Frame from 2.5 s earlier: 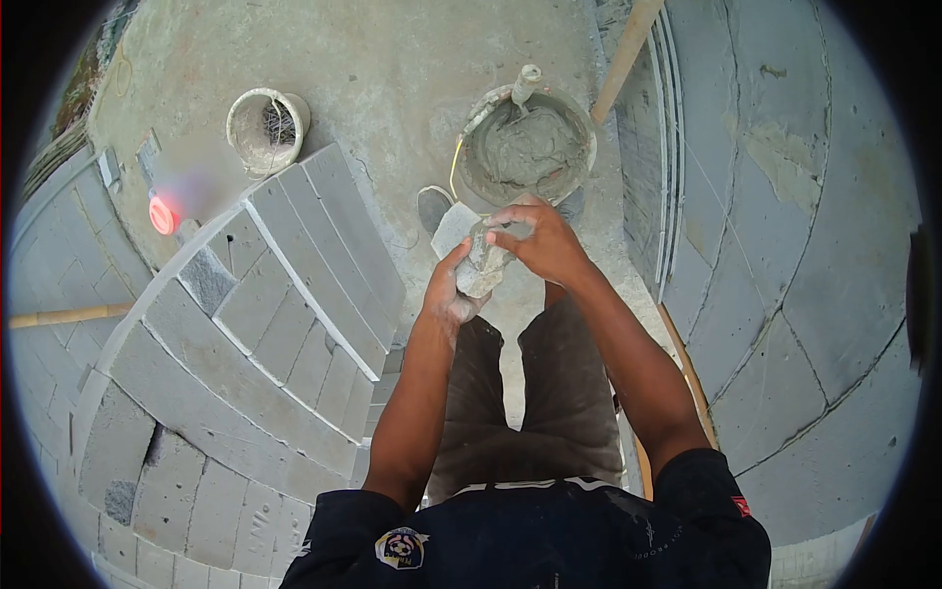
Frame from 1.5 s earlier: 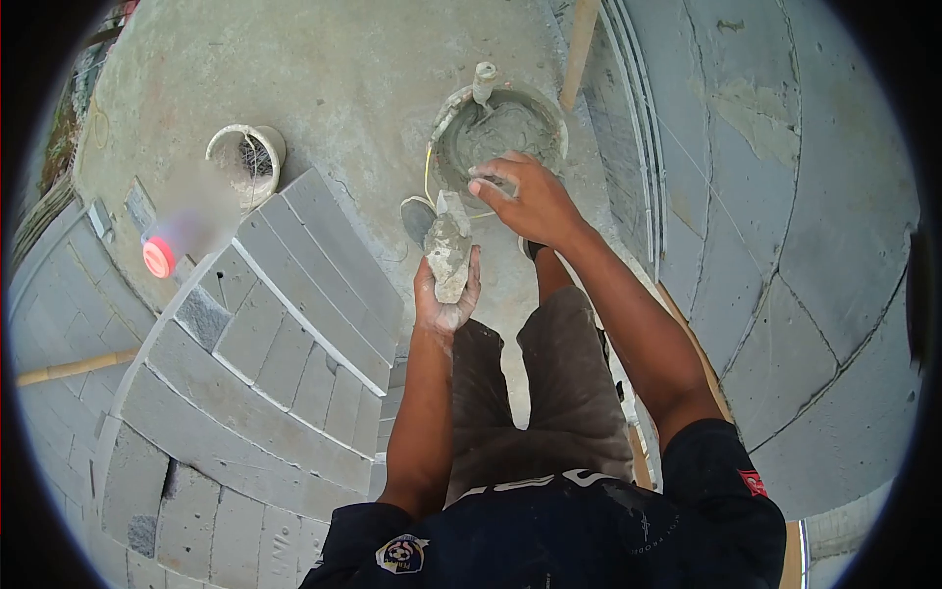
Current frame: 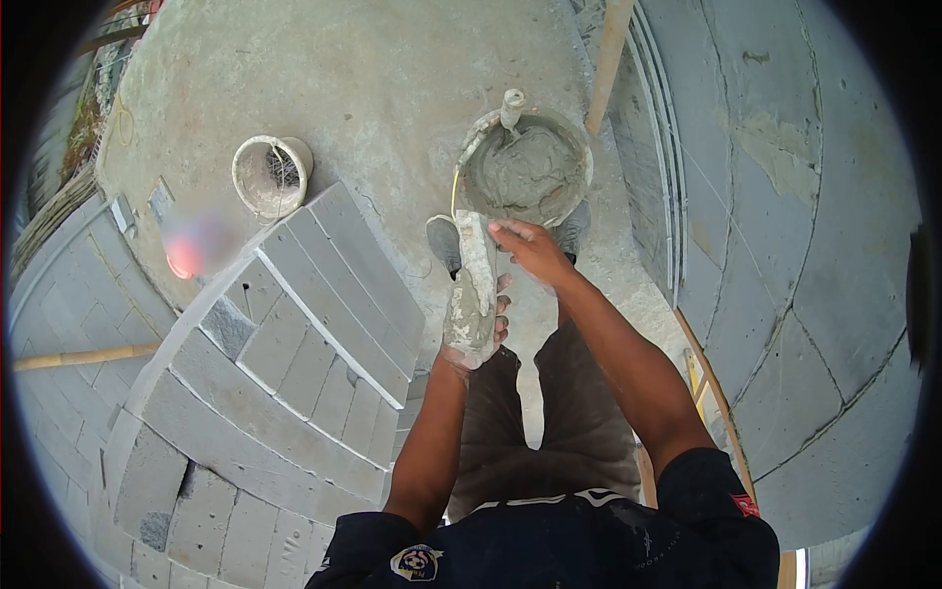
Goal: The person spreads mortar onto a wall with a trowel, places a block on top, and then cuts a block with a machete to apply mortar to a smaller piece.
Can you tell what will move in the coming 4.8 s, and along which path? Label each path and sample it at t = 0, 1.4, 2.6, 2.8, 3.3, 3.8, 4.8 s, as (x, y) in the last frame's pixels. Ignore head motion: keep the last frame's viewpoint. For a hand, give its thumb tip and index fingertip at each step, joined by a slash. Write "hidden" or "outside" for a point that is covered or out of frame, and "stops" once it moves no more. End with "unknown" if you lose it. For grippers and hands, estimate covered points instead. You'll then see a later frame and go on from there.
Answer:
small mortar-smeared concrete block piece: (473, 289) (494, 290) (477, 272) (445, 270) (421, 267) (417, 270) (446, 247)
mortar-covered trowel: (511, 122) (511, 122) (511, 122) (511, 122) (518, 181) (556, 195) (546, 223)
left hand: (450, 284)/(503, 278) (462, 287)/(512, 287) (471, 293)/(458, 224) (463, 293)/(440, 231) (451, 284)/(409, 239) (445, 289)/(410, 246) (494, 275)/(472, 249)
right hand: (490, 228)/(492, 225) (486, 233)/(483, 247) (464, 209)/(475, 240) (468, 150)/(494, 128) (501, 173)/(515, 177) (561, 234)/(572, 222) (577, 278)/(581, 250)

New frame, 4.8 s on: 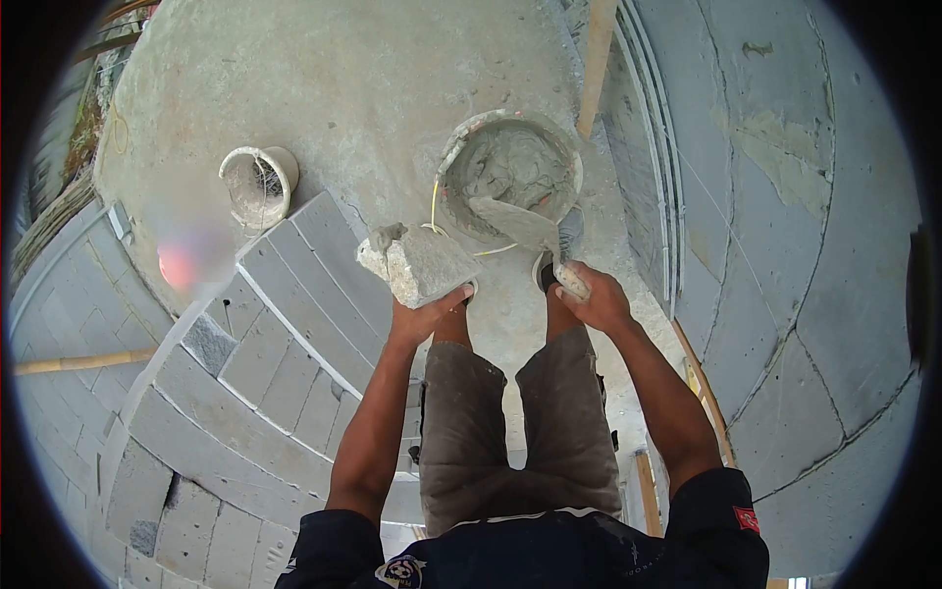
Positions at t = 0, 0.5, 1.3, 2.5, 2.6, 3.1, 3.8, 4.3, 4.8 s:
small mortar-smeared concrete block piece: (419, 264) (444, 269) (429, 288) (461, 280) (461, 278) (464, 276) (459, 282) (465, 299) (453, 299)
mortar-covered trowel: (530, 236) (532, 278) (507, 203) (548, 293) (559, 276) (534, 249) (564, 254) (546, 240) (543, 240)
left hand: (470, 294)/(448, 265) (490, 283)/(447, 240) (475, 299)/(424, 249) (495, 269)/(460, 233) (496, 270)/(463, 234) (506, 290)/(469, 238) (475, 277)/(451, 236) (481, 313)/(465, 245) (467, 296)/(445, 243)
right hand: (562, 294)/(568, 264) (559, 353)/(565, 317) (537, 246)/(538, 228) (580, 375)/(587, 335) (579, 360)/(587, 321) (563, 321)/(565, 284) (588, 336)/(595, 298) (608, 292)/(591, 258) (602, 300)/(590, 262)

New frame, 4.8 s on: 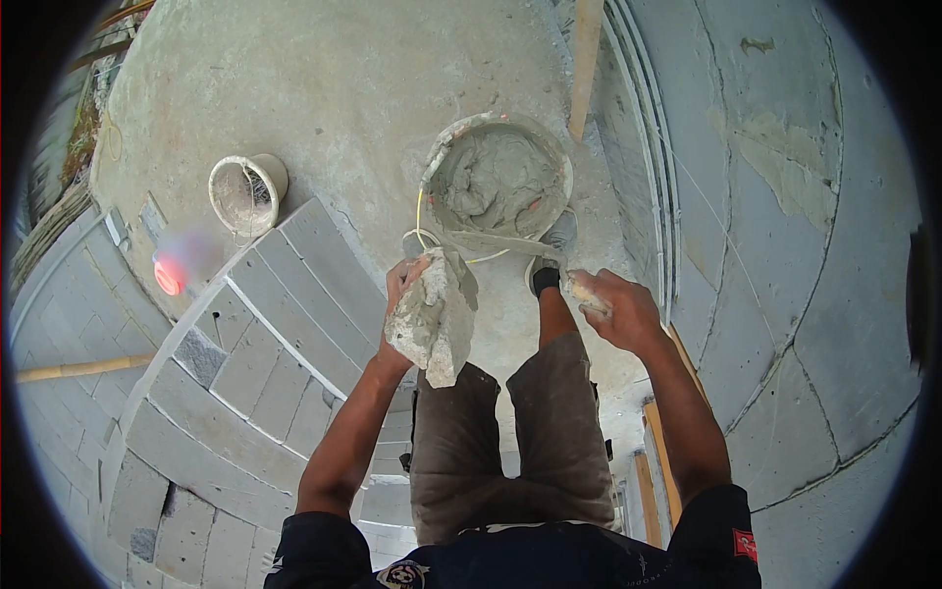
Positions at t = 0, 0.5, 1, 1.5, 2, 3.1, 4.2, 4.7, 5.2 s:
small mortar-smeared concrete block piece: (434, 314) (424, 290) (421, 297) (379, 299) (352, 303) (428, 289) (400, 293) (414, 306) (416, 294)
mortar-covered trowel: (527, 252) (548, 228) (540, 201) (490, 227) (474, 249) (514, 364) (505, 339) (499, 264) (503, 307)
left hand: (450, 310)/(426, 256) (438, 284)/(412, 234) (460, 305)/(418, 253) (405, 301)/(367, 258) (385, 306)/(338, 267) (485, 289)/(456, 274) (458, 288)/(403, 249) (470, 314)/(412, 255) (458, 297)/(420, 252)
right hand: (590, 313)/(577, 274) (593, 288)/(582, 254) (560, 223)/(560, 207) (516, 265)/(513, 254) (494, 298)/(502, 285) (529, 448)/(543, 418) (533, 423)/(541, 387) (540, 346)/(539, 300) (540, 401)/(539, 351)

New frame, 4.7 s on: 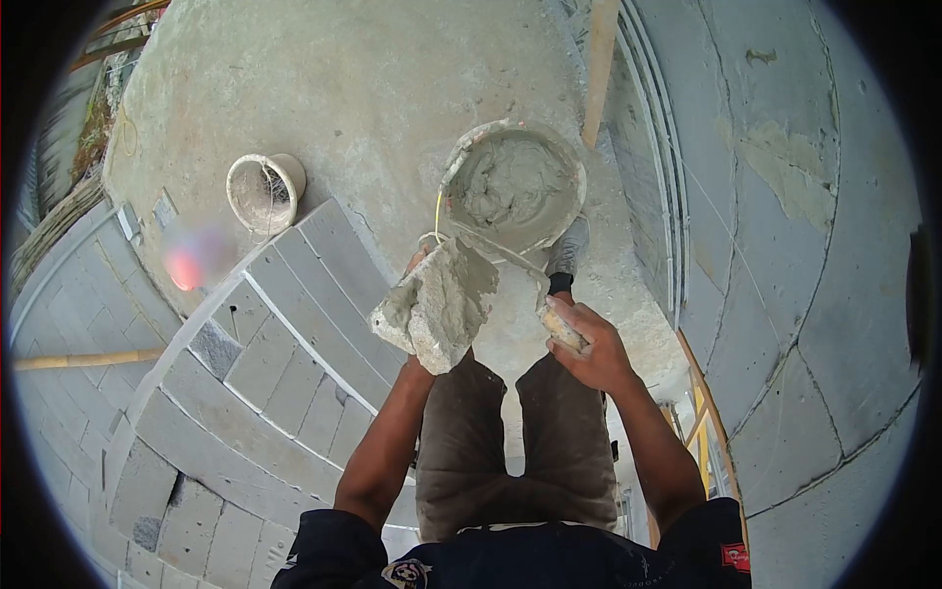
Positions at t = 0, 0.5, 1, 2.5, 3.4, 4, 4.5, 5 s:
small mortar-smeared concrete block piece: (434, 303) (436, 292) (425, 298) (453, 286) (434, 291) (456, 285) (449, 291) (432, 282)
mortar-covered trowel: (517, 264) (521, 304) (531, 301) (531, 312) (512, 333) (511, 275) (515, 324) (515, 289)
left hand: (489, 312)/(433, 254) (476, 295)/(440, 251) (475, 300)/(418, 250) (463, 275)/(446, 241) (453, 283)/(424, 241) (479, 288)/(445, 245) (473, 290)/(440, 250) (466, 296)/(437, 266)
right hand: (555, 344)/(555, 299) (554, 396)/(555, 347) (564, 412)/(568, 359) (563, 410)/(567, 362) (533, 419)/(540, 375) (540, 363)/(543, 319) (541, 416)/(549, 373) (535, 382)/(547, 341)

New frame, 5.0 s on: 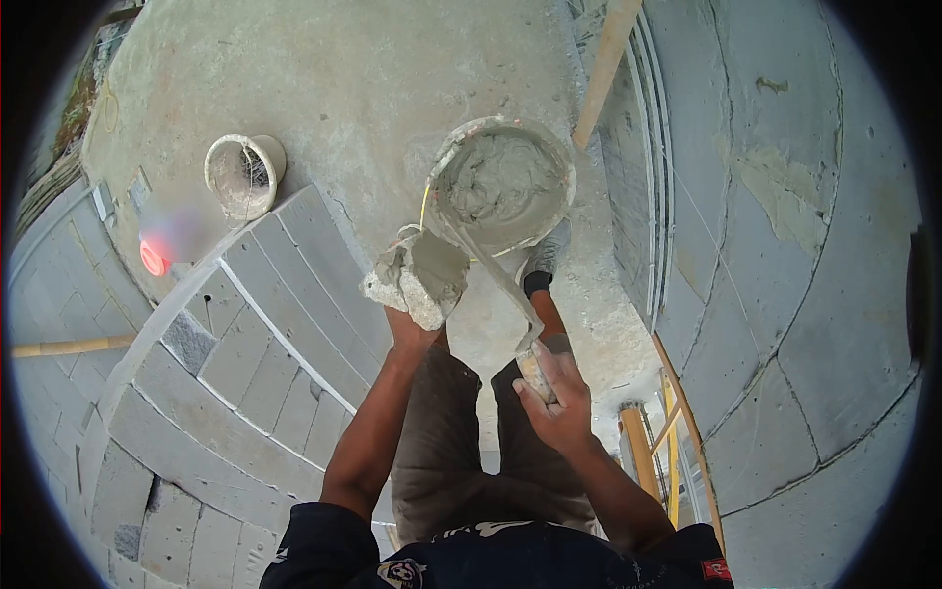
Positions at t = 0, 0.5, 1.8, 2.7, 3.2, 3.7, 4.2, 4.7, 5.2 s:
small mortar-smeared concrete block piece: (417, 277) (393, 286) (348, 291) (390, 281) (389, 278) (424, 279) (431, 273) (439, 282) (424, 274)
mortar-covered trowel: (506, 290) (542, 206) (457, 249) (464, 216) (518, 266) (485, 353) (547, 372) (510, 329) (539, 361)
left hand: (451, 293)/(422, 261) (431, 298)/(402, 264) (387, 303)/(356, 271) (432, 295)/(406, 265) (433, 298)/(392, 251) (474, 293)/(446, 265) (489, 289)/(469, 260) (494, 293)/(478, 282) (483, 282)/(457, 257)
right hand: (523, 385)/(537, 344) (555, 234)/(558, 224) (447, 237)/(450, 236) (457, 235)/(456, 237) (516, 370)/(529, 324) (478, 445)/(501, 412) (537, 461)/(559, 431) (487, 420)/(514, 387) (535, 452)/(552, 420)

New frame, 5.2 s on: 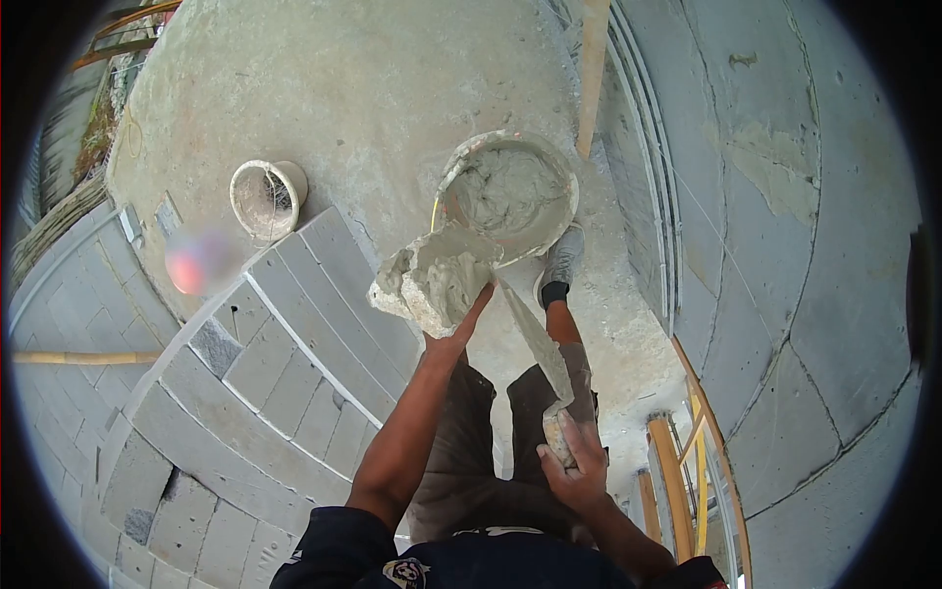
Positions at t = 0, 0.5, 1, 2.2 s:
small mortar-smeared concrete block piece: (434, 280) (442, 287) (443, 283) (408, 296)
mortar-covered trowel: (545, 358) (525, 330) (516, 330) (496, 344)
left hand: (490, 286)/(465, 263) (472, 285)/(432, 245) (473, 286)/(434, 247) (464, 321)/(443, 284)
right hand: (543, 449)/(558, 415) (553, 442)/(559, 389) (541, 438)/(546, 387) (546, 431)/(542, 387)

